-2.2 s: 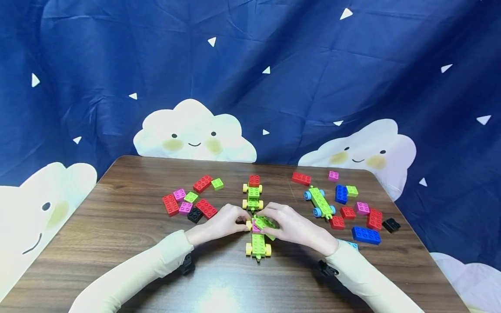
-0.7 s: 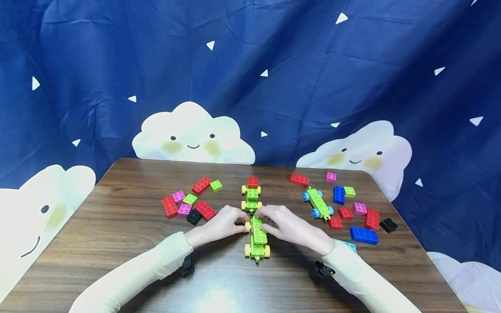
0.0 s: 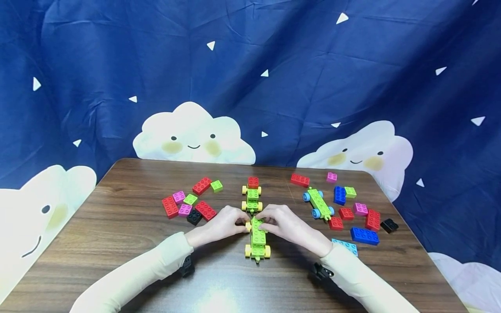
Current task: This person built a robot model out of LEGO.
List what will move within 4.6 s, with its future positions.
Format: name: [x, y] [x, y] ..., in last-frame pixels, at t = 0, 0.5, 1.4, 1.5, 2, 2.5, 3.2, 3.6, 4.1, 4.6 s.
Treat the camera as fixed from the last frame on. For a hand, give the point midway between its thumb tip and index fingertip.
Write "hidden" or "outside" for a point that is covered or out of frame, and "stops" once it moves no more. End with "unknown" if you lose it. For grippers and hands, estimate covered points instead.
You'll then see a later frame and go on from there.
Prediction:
right hand: [263, 222] [262, 223] [264, 222] [264, 222] [263, 221] [264, 222] [272, 217] [299, 204] [336, 199] [348, 211]

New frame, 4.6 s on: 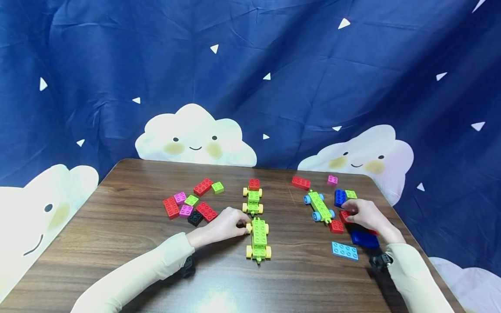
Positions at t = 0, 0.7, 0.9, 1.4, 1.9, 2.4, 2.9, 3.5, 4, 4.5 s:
small square red brick: [347, 216] [346, 213] [341, 207] [314, 203] [289, 209] [276, 215] [266, 220] [261, 221] stops
right hand: [349, 214] [349, 212] [343, 208] [318, 203] [293, 209] [280, 215] [269, 220] [264, 222] stops

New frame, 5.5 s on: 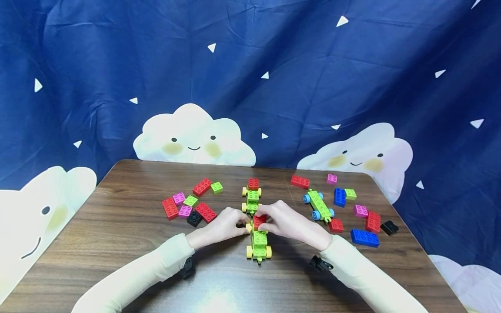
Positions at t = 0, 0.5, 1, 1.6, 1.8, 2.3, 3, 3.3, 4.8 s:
lime green toy car base with yellow wheels: [258, 247] [258, 247] [258, 247] [258, 247] [258, 247] [258, 247] [258, 247] [258, 247] [268, 242]
long lime green brick: [259, 236] [259, 236] [259, 236] [259, 236] [259, 236] [259, 236] [259, 236] [259, 236] [269, 232]
small square red brick: [259, 222] [260, 222] [260, 223] [261, 223] [261, 222] [260, 222] [261, 223] [261, 223] [270, 219]
left hand: [255, 228] [255, 228] [256, 228] [257, 227] [257, 227] [257, 228] [257, 228] [257, 226] [273, 218]
right hand: [262, 224] [262, 224] [265, 221] [268, 222] [268, 223] [268, 223] [271, 222] [270, 222] [306, 222]

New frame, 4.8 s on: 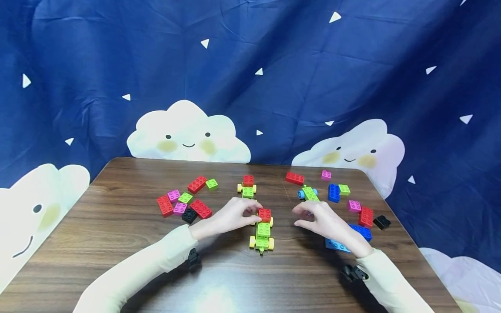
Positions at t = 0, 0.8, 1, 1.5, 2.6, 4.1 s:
lime green toy car base with yellow wheels: [262, 238] [267, 227] [269, 227] [272, 224] [273, 215] [274, 203]
long lime green brick: [264, 228] [268, 216] [270, 217] [273, 214] [274, 206] [275, 195]
small square red brick: [265, 215] [268, 205] [271, 204] [274, 202] [275, 194] [275, 183]
light blue flat brick: [337, 245] [337, 245] [335, 243] [325, 241] [311, 241] [259, 236]
left hand: [267, 214] [271, 205] [273, 205] [277, 202] [279, 193] [279, 182]
right hand: [300, 218] [325, 236] [329, 240] [321, 241] [322, 242] [271, 236]

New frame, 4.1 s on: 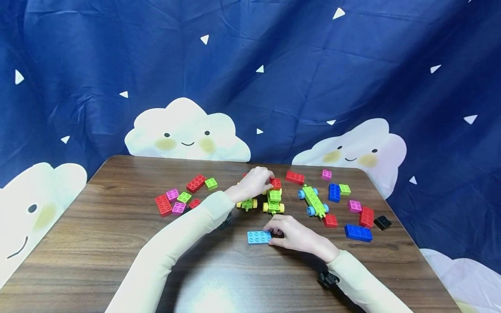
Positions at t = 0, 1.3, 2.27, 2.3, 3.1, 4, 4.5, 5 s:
light blue flat brick: [259, 237] [256, 234] [255, 234] [255, 234] stops
long red brick: [195, 203] [195, 203] [208, 207] [208, 208] [220, 210] [236, 224] [237, 225] [239, 226]
left hand: [279, 182] [226, 192] [221, 209] [220, 208] [230, 210] [247, 225] [249, 226] [250, 228]

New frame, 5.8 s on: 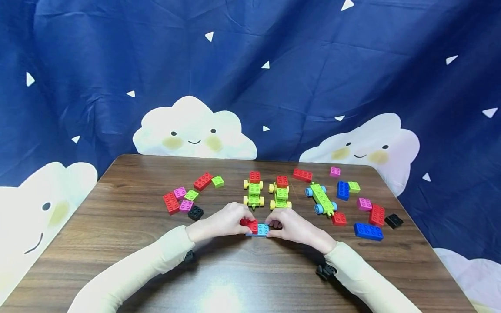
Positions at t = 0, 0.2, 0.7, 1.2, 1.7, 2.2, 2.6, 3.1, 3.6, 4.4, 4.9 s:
left hand: [259, 227] [259, 228] [259, 228] [258, 227] [258, 227] [258, 228] [253, 227] [247, 228] stops

